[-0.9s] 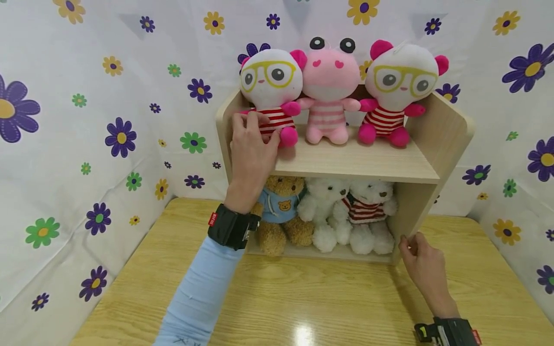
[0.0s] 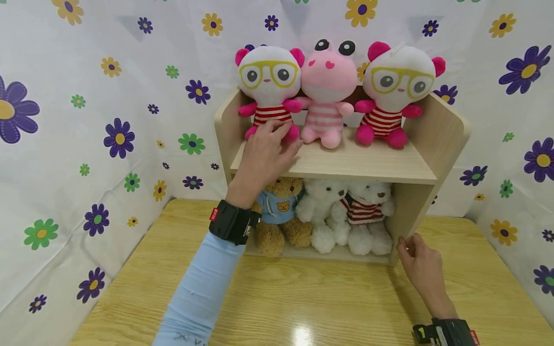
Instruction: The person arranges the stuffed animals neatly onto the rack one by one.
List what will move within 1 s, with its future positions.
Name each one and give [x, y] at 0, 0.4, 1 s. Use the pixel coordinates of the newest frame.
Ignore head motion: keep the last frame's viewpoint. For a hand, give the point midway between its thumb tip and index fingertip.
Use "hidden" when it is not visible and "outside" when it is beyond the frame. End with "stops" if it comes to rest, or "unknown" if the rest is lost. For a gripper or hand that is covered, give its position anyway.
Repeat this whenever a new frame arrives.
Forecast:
left hand: [287, 136] [294, 139] [330, 138]

